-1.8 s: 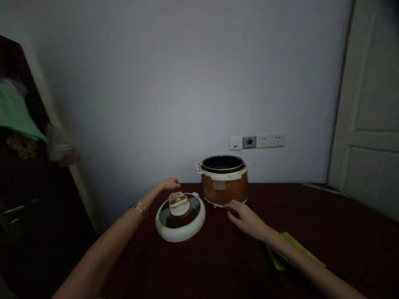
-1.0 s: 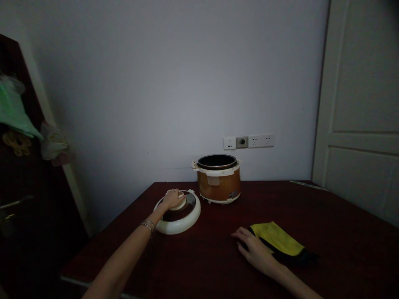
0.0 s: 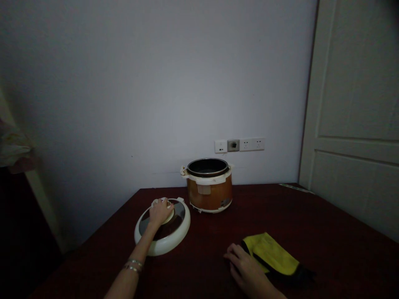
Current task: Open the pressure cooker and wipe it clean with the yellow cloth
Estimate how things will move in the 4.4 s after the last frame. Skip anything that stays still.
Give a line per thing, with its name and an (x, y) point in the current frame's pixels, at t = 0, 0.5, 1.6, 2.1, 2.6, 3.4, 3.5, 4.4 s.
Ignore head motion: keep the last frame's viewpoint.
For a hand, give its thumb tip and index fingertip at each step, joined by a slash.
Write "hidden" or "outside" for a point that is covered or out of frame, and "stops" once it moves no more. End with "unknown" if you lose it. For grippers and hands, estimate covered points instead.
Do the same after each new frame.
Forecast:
white and brown pressure cooker lid: (163, 226) (162, 226) (162, 225) (159, 228) (155, 234) (159, 235) stops
left hand: (172, 204)/(167, 202) (173, 203)/(167, 203) (172, 203)/(168, 201) (168, 205)/(164, 205) (163, 213)/(162, 211) (166, 218)/(166, 214) (167, 218)/(166, 212) (125, 238)/(125, 238)
right hand: (235, 266)/(223, 258) (235, 267)/(223, 257) (236, 263)/(223, 257) (236, 265)/(222, 257) (211, 231)/(203, 230) (176, 208)/(171, 207) (173, 205)/(168, 205) (153, 226)/(146, 217)

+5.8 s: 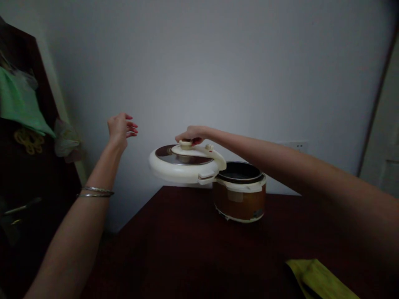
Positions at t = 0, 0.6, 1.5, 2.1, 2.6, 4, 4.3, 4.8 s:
white and brown pressure cooker lid: (186, 162) (230, 154) (232, 158) (232, 160) (234, 163) (234, 165) (232, 165) (231, 167)
right hand: (178, 142)/(187, 143) (220, 137)/(227, 140) (222, 144)/(229, 146) (223, 147)/(229, 149) (223, 149)/(230, 151) (224, 151)/(226, 150) (221, 149)/(225, 148) (219, 150)/(227, 149)

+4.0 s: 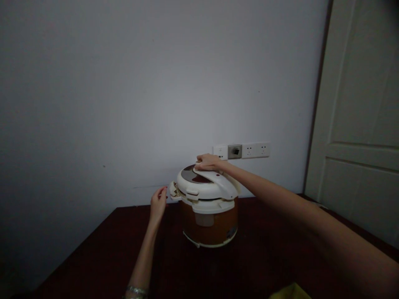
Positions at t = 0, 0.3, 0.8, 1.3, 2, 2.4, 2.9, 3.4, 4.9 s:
left hand: (166, 189)/(167, 188) (164, 190)/(167, 188) (169, 189)/(170, 187) (176, 192)/(171, 182) stops

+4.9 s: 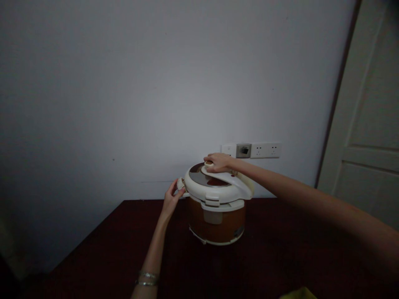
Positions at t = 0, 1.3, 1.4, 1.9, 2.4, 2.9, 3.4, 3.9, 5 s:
right hand: (208, 170)/(209, 167) (209, 169)/(210, 166) (209, 168)/(210, 166) (208, 166)/(209, 165) (205, 167)/(208, 165) (204, 167)/(206, 165) (204, 165)/(207, 163) stops

